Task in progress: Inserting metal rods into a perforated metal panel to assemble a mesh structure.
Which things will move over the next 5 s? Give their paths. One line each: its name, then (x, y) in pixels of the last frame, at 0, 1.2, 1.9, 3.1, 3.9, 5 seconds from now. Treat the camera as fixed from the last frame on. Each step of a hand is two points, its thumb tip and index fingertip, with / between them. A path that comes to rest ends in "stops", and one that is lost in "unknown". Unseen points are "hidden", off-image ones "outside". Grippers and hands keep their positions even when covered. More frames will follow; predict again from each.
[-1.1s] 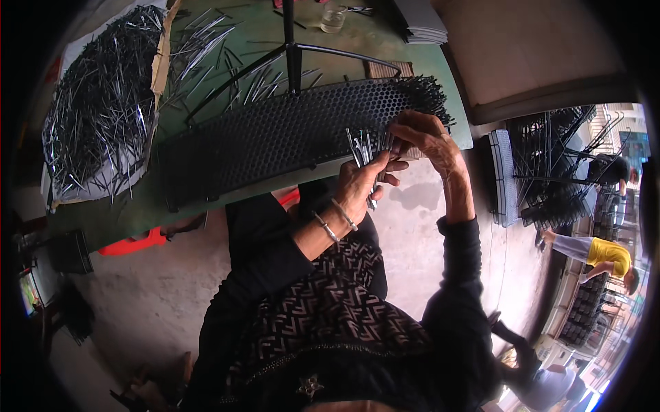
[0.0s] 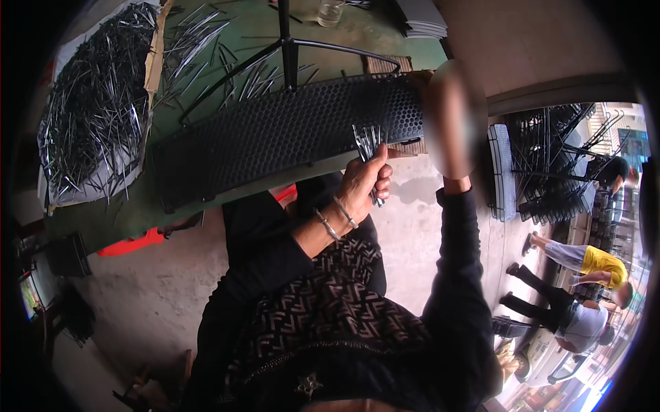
left hand: (387, 145)/(398, 159) (388, 155)/(392, 165) (387, 158)/(395, 164) (389, 152)/(397, 153) (392, 164)/(394, 162) (386, 152)/(393, 159)
right hand: (417, 79)/(417, 74) (447, 91)/(447, 86) (440, 81)/(439, 78) (393, 130)/(397, 137) (411, 128)/(407, 133) (429, 97)/(430, 84)

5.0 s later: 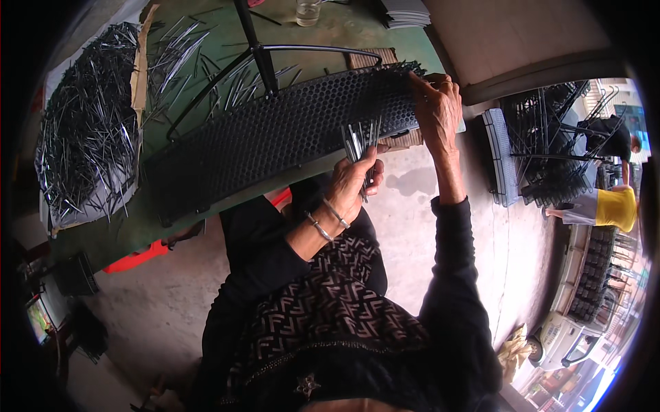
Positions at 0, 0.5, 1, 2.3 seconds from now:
thin metal rod: hidden (380, 151) (401, 132) hidden
right hand: (414, 87)/(414, 74) (389, 132)/(390, 138) (435, 113)/(432, 111) (425, 94)/(426, 90)

